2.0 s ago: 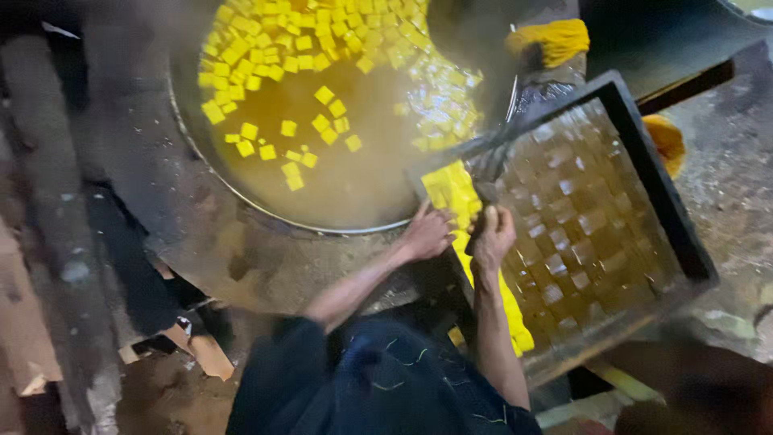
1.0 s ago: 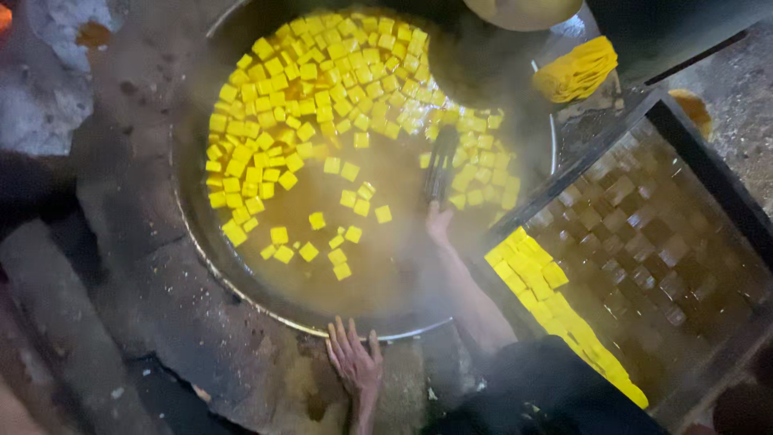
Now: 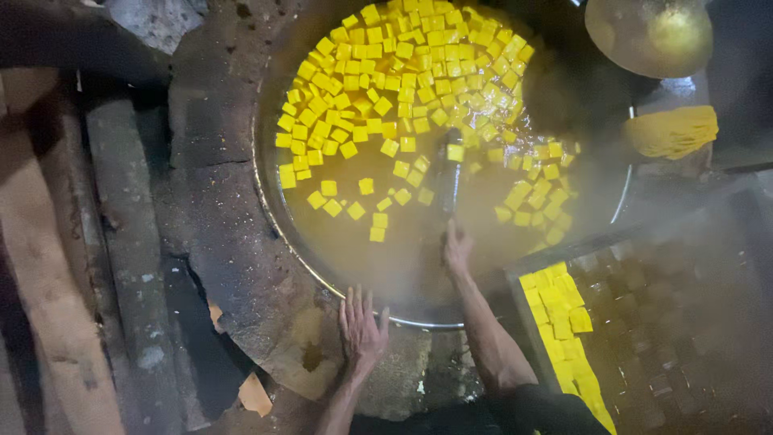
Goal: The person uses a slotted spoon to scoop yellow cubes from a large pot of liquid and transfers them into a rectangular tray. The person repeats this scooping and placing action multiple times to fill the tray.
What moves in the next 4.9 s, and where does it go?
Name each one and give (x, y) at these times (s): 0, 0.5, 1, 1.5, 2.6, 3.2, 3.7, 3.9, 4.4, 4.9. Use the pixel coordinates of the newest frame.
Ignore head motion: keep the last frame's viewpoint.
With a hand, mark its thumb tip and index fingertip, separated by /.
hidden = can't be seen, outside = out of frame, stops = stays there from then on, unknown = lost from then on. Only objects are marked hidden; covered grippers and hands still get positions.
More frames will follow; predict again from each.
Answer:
long slotted spoon: (452, 184) (419, 181) (418, 106) (592, 311) outside (490, 266) (413, 214) (375, 198) (435, 195) outside
row of yellow cubes: (455, 152) (412, 151) (420, 73) (594, 287) outside hidden hidden hidden hidden hidden
row of yellow cubes: hidden hidden hidden hidden hidden hidden hidden (361, 171) (415, 154) outside
left hand: (384, 310)/(364, 288) (385, 307)/(366, 287) (379, 310)/(360, 291) (375, 302)/(365, 292) (561, 389)/(563, 377) (381, 316)/(364, 295) (381, 316)/(363, 298) (379, 320)/(364, 303) (378, 304)/(359, 284) (446, 330)/(440, 312)
right hand: (449, 224)/(445, 235) (419, 206)/(426, 209) (421, 152)/(420, 153) (616, 380)/(623, 375) outside (510, 350)/(507, 340) (423, 239)/(434, 237) (393, 214)/(404, 212) (475, 256)/(482, 248) outside

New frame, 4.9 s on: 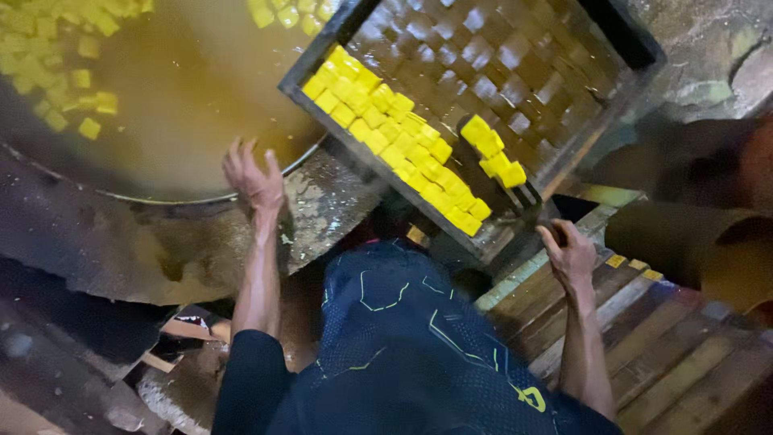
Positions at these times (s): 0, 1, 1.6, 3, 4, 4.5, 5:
long slotted spoon: (507, 176) (566, 177) (191, 82) (208, 32) outside (429, 76) (418, 80)
row of yellow cubes: (493, 152) (444, 153) hidden hidden hidden hidden hidden
row of yellow cubes: hidden hidden hidden (214, 29) outside (420, 61) (383, 80)
left hand: (272, 153)/(255, 140) (497, 196)/(505, 186) (213, 189)/(172, 180) (211, 194)/(176, 190) (237, 186)/(208, 177) (384, 147)/(365, 118) (378, 143)/(361, 116)
right hand: (541, 229)/(554, 222) (577, 248)/(586, 245) (265, 122)/(277, 137) (242, 67)/(257, 78) (344, 57)/(350, 54) (467, 127)/(474, 120) (441, 134)/(450, 130)

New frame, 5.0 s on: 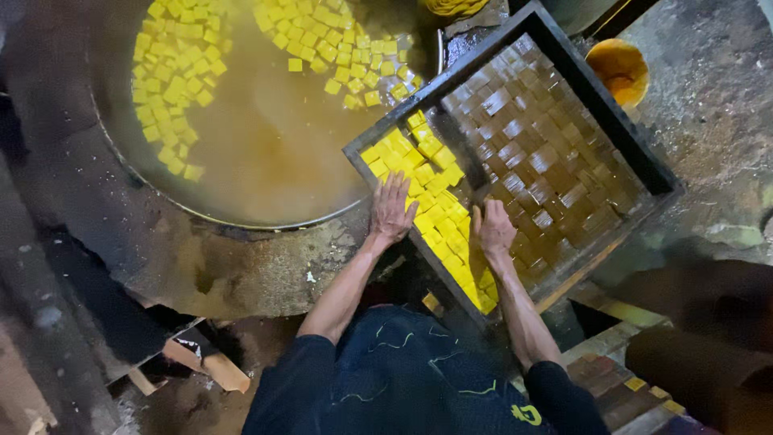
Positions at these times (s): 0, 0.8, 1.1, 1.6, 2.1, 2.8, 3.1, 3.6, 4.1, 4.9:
long slotted spoon: (461, 160) (510, 124) (287, 117) (227, 110) (225, 77) outside (308, 43) (484, 227) (465, 239) (281, 138)
row of yellow cubes: hidden hidden hidden hidden (225, 66) outside (311, 31) (477, 215) (452, 238) hidden
left hand: (416, 204)/(406, 179) (428, 201)/(429, 198) (253, 217)/(232, 208) (231, 216)/(213, 209) (232, 218)/(215, 211) (241, 223)/(227, 217) (239, 221)/(224, 213) (298, 205)/(288, 191) (345, 208)/(339, 194) (240, 228)/(220, 220)
right hand: (474, 208)/(483, 206) (495, 189)/(499, 190) (331, 170)/(334, 172) (241, 128)/(256, 129) (255, 117)/(264, 125) (252, 53)/(259, 60) (346, 108)/(348, 112) (506, 278)/(518, 276) (486, 291)/(494, 282) (291, 158)/(305, 164)

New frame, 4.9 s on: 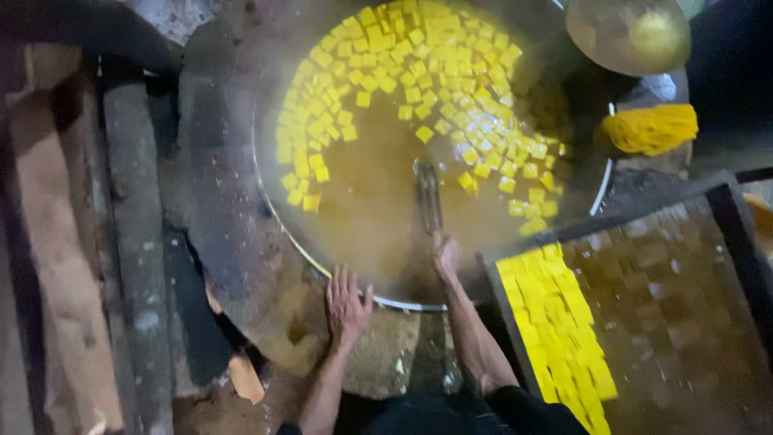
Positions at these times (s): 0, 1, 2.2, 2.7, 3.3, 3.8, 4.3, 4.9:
long slotted spoon: (429, 203) (523, 203) outside (697, 419) (423, 208) (421, 141) (414, 68) (569, 259)
row of yellow cubes: hidden (511, 176) (586, 373) hidden hidden hidden hidden hidden
row of yellow cubes: hidden hidden hidden hidden hidden hidden (418, 43) (557, 212)
left hand: (369, 287)/(351, 269) (367, 283)/(352, 267) outside/(632, 434) outside/(596, 432) (359, 294)/(339, 274) (352, 292)/(338, 275) (353, 287)/(337, 272) (348, 299)/(336, 282)
right hand: (433, 228)/(440, 235) (544, 270)/(544, 271) outside outside (429, 240)/(429, 251) (423, 157)/(436, 163) (419, 108)/(422, 116) (575, 335)/(589, 332)

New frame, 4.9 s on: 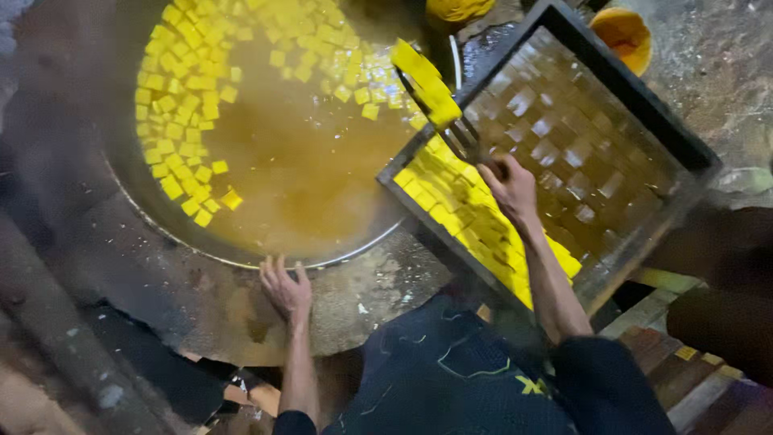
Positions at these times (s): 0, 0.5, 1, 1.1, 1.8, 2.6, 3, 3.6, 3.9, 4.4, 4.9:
long slotted spoon: (442, 111) (503, 161) (564, 157) (616, 190) (709, 409) (731, 385) (689, 312) (343, 138) (303, 127) (281, 56) (267, 41)
row of yellow cubes: (426, 82) (460, 141) (460, 141) hidden hidden hidden hidden hidden hidden hidden hidden
left hand: (300, 263)/(282, 255) (334, 266)/(320, 255) (465, 171)/(464, 151) (492, 159)/(495, 137) (586, 253)/(587, 237) (483, 163)/(481, 158) (461, 123)/(478, 112) (286, 258)/(271, 247) (289, 257)/(262, 248) (280, 252)/(261, 244) (279, 249)/(259, 241)
right hand: (481, 171)/(493, 162) (534, 215)/(537, 197) (573, 226)/(582, 211) (610, 255)/(620, 243) outside (684, 421)/(692, 424) (648, 367)/(650, 369) (387, 192)/(388, 193) (326, 157)/(335, 168) (290, 80)/(305, 87) (290, 83)/(299, 96)

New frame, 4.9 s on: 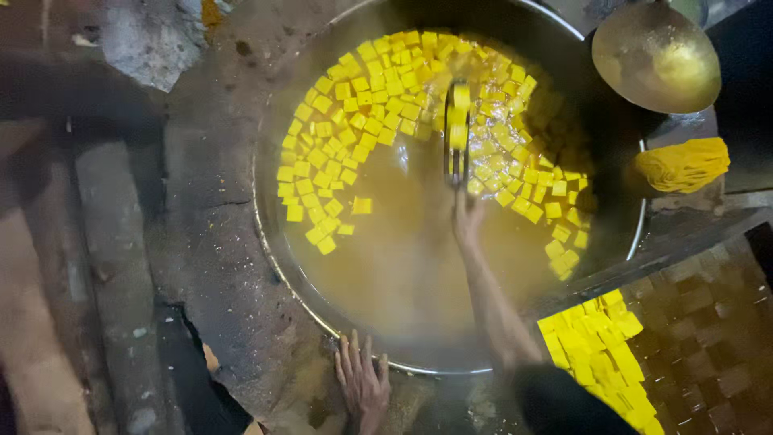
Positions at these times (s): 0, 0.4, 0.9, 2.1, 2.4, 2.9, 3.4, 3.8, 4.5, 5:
long slotted spoon: (458, 143) (415, 192) (426, 104) (659, 386) (656, 386) (698, 373) (410, 220) (371, 152) (374, 164) (400, 132)
row of yellow cubes: (458, 117) (415, 193) (426, 88) (642, 388) (642, 388) hidden hidden hidden hidden hidden
row of yellow cubes: hidden hidden hidden hidden hidden hidden hidden (346, 142) (371, 158) (398, 113)
left hand: (381, 352)/(363, 331) (384, 351)/(365, 332) (377, 350)/(359, 332) (523, 379)/(518, 358) (580, 332)/(588, 313) (504, 345)/(497, 326) (351, 357)/(329, 338) (346, 362)/(325, 342) (345, 350)/(324, 332) (349, 343)/(328, 324)
right hand: (459, 189)/(457, 199) (420, 231)/(428, 233) (421, 163)/(423, 167) outside outside outside (431, 244)/(444, 251) (398, 168)/(405, 170) (419, 223)/(423, 222) (417, 195)/(420, 195)

